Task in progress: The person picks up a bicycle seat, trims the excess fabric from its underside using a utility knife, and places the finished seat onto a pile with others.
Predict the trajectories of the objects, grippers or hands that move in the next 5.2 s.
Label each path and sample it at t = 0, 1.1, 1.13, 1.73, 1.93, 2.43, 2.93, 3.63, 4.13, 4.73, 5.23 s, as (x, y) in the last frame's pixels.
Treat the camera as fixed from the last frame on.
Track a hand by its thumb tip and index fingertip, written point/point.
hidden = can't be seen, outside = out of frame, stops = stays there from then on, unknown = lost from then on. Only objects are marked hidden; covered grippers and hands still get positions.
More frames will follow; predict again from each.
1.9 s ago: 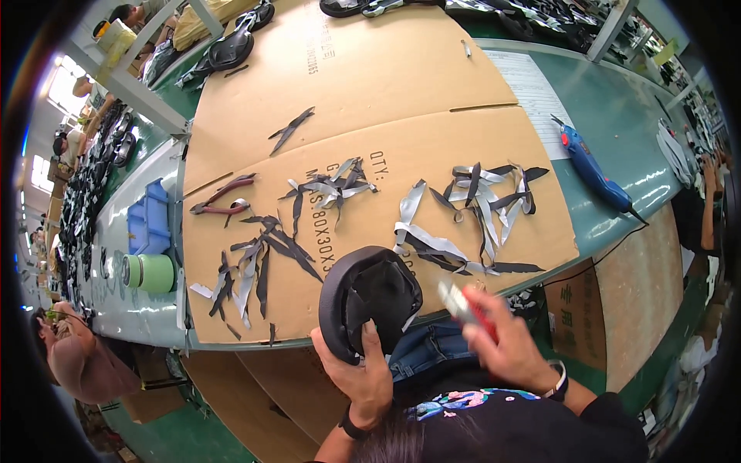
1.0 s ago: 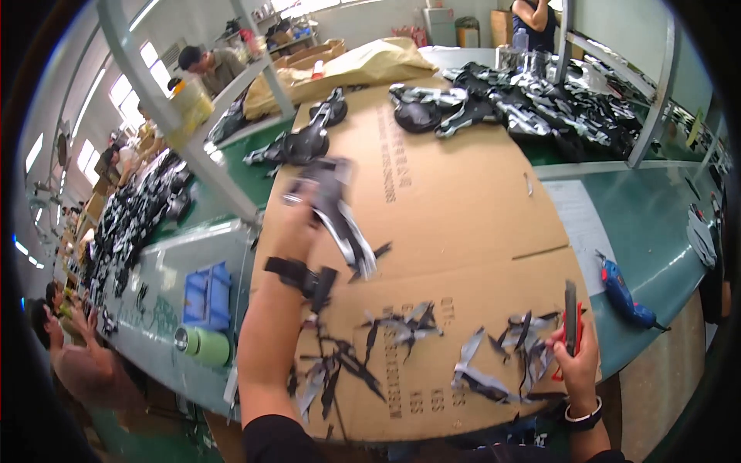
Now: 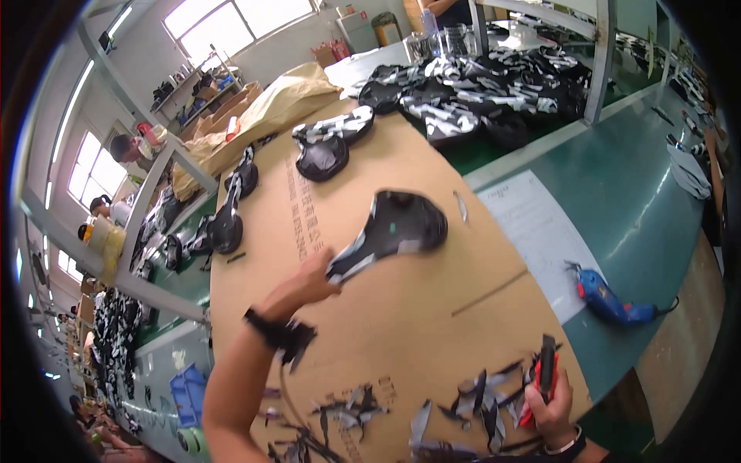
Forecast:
red utility knife: (545, 373) (439, 452) (439, 452) (478, 461) (400, 458) (433, 447) (455, 454) (430, 453) outside (520, 384) (441, 361)
black and white bicycle seat: (394, 231) outside outside outside outside outside outside (369, 458) outside (329, 378) (411, 408)
left hand: (341, 291)/(336, 264) outside/(402, 446) outside/(402, 446) outside/(398, 450) outside/(398, 457) (412, 455)/(407, 452) (407, 460)/(401, 455) (349, 460)/(351, 446) outside (283, 418)/(296, 397) (380, 425)/(374, 393)
right hand: (529, 391)/(538, 374) (464, 455)/(422, 460) (466, 454)/(423, 460) outside/(463, 454) outside/(391, 453) (444, 461)/(429, 434) outside/(457, 451) outside/(428, 446) outside (504, 406)/(510, 370) (428, 400)/(431, 341)

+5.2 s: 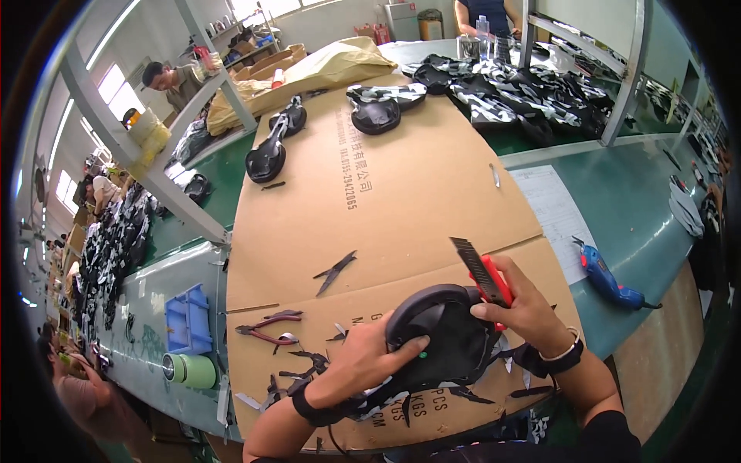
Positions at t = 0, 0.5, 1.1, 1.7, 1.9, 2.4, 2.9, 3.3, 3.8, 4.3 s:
red utility knife: (486, 278) (531, 281) (550, 233) (515, 329) (545, 322) (537, 330) (529, 352) (495, 377) (493, 395) (447, 373)
black and white bicycle seat: (434, 345) (434, 341) (397, 320) (210, 177) stops
black and white bicycle seat: (375, 115) (375, 115) (375, 115) (375, 115) (375, 115) (390, 138) (395, 386) (416, 401) (412, 397) (404, 412)
left hand: (426, 338)/(414, 315) (417, 325)/(419, 309) (387, 293)/(394, 288) (313, 147)/(309, 156) (356, 135)/(343, 133) (389, 147)/(375, 150) (409, 428)/(383, 417) (431, 405)/(400, 366) (446, 400)/(418, 366) (445, 411)/(426, 382)
right hand: (472, 313)/(477, 263) (525, 283)/(528, 285) (536, 259)/(537, 252) (500, 347)/(492, 334) (530, 333)/(520, 330) (522, 336)/(514, 338) (517, 368)/(516, 344) (501, 387)/(472, 373) (494, 410)/(472, 388) (456, 394)/(455, 356)

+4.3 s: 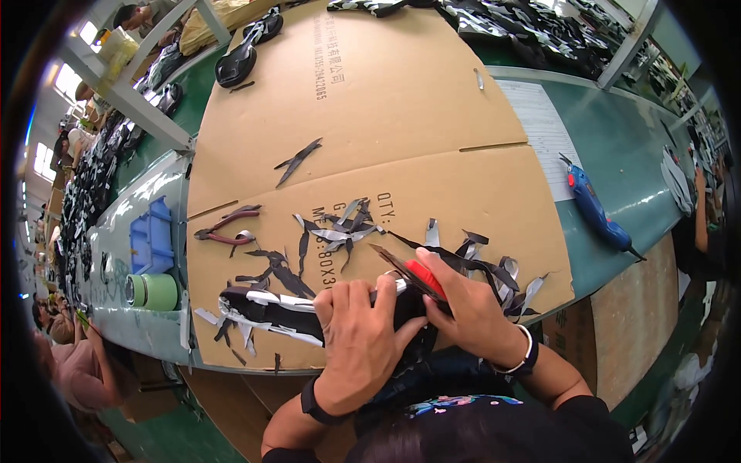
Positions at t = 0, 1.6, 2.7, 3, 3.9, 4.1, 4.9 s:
red utility knife: (417, 274) (446, 303) (505, 241) (543, 231) (628, 290) (632, 129) (504, 34)
black and white bicycle seat: (365, 318) (354, 306) (345, 360) (327, 230) (182, 90) stops
pile of black and gray fabric scraps: (489, 272) (489, 272) (456, 275) (484, 276) (535, 365) (535, 364) hidden
left hand: (415, 324)/(392, 285) (346, 300)/(334, 274) (329, 357)/(310, 344) (286, 220)/(303, 213) (518, 369)/(532, 352) (503, 333)/(512, 320) (391, 219)/(369, 192)
right hand: (428, 303)/(427, 251) (462, 323)/(442, 289) (472, 271)/(494, 218) (540, 250)/(547, 213) (613, 319)/(614, 273) (619, 145)/(610, 120) (486, 29)/(489, 30)

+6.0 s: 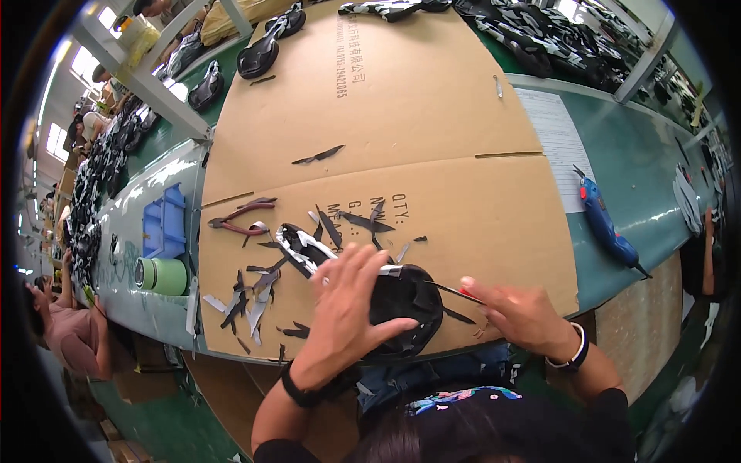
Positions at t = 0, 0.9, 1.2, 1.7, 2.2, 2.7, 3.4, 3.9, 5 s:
red utility knife: (467, 294) (467, 289) (471, 242) (468, 287) (464, 344) (433, 306) (505, 325) (571, 127) (436, 320)
black and white bicycle seat: (382, 301) (372, 308) (374, 318) (376, 328) (377, 323) (350, 319) (373, 324) (228, 84) hidden
black and white bicycle seat: hidden hidden hidden hidden hidden hidden hidden (508, 29) (388, 264)
left hand: (396, 306)/(362, 248) (419, 322)/(400, 279) (402, 315)/(370, 279) (421, 294)/(418, 290) (340, 275)/(339, 262) (356, 301)/(352, 278) (371, 336)/(357, 321) (189, 122)/(200, 125) (343, 247)/(367, 247)
right hand: (484, 309)/(471, 276) (455, 314)/(468, 264) (454, 274)/(457, 237) (477, 305)/(469, 267) (469, 365)/(471, 320) (449, 326)/(430, 288) (501, 343)/(511, 301) (558, 126)/(559, 121) (429, 349)/(414, 315)

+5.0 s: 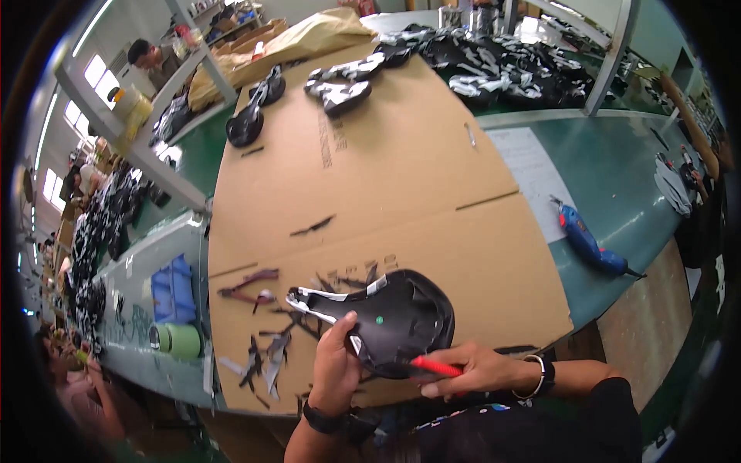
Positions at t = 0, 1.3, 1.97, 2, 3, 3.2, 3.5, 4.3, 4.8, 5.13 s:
red utility knife: (434, 366) (462, 369) (405, 324) (404, 324) (456, 336) (463, 347) (475, 386) (447, 375) (478, 285) (504, 276)
black and white bicycle seat: (388, 321) (383, 359) (380, 371) (379, 371) (397, 367) (398, 369) (401, 364) (384, 372) (409, 367) (329, 246)
left hand: (345, 313)/(366, 310) (417, 369)/(393, 330) (422, 360)/(387, 334) (422, 360)/(388, 334) (427, 340)/(425, 337) (430, 343)/(425, 339) (409, 335)/(404, 331) (371, 368)/(360, 359) (394, 373)/(374, 360) (290, 224)/(299, 218)
right hand: (431, 391)/(415, 363) (465, 385)/(457, 350) (416, 347)/(406, 308) (416, 345)/(404, 308) (476, 349)/(459, 321) (482, 363)/(462, 336) (479, 402)/(478, 364) (454, 392)/(449, 356) (467, 312)/(484, 254) (523, 280)/(509, 253)

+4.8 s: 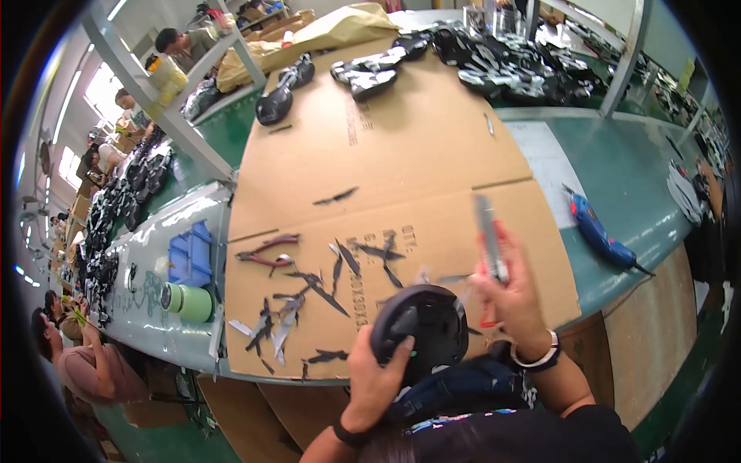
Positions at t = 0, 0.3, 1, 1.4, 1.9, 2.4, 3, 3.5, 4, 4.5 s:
red utility knife: (492, 252) (517, 250) (489, 93) (467, 187) (481, 299) (485, 314) (447, 280) (482, 288) (483, 343) (459, 311)
black and white bicycle seat: (419, 336) (349, 216) (310, 89) stops
black and white bicycle seat: (496, 83) (496, 83) (505, 83) (437, 145) (397, 316) (400, 311) (393, 324) (412, 325) (416, 323) (376, 310)
left hand: (404, 336)/(385, 322) (315, 186)/(323, 184) (302, 162)/(305, 166) (358, 227)/(385, 232) (378, 306)/(341, 288) (439, 329)/(419, 285) (442, 332)/(417, 300) (440, 310)/(437, 305) (438, 308)/(434, 303) (375, 308)/(373, 289)
right hand: (481, 276)/(499, 224) (535, 255)/(523, 228) (486, 81)/(491, 82) (468, 209)/(458, 189) (486, 317)/(479, 282) (493, 335)/(466, 311) (451, 303)/(455, 259) (479, 311)/(478, 268) (489, 365)/(488, 325) (469, 330)/(452, 296)

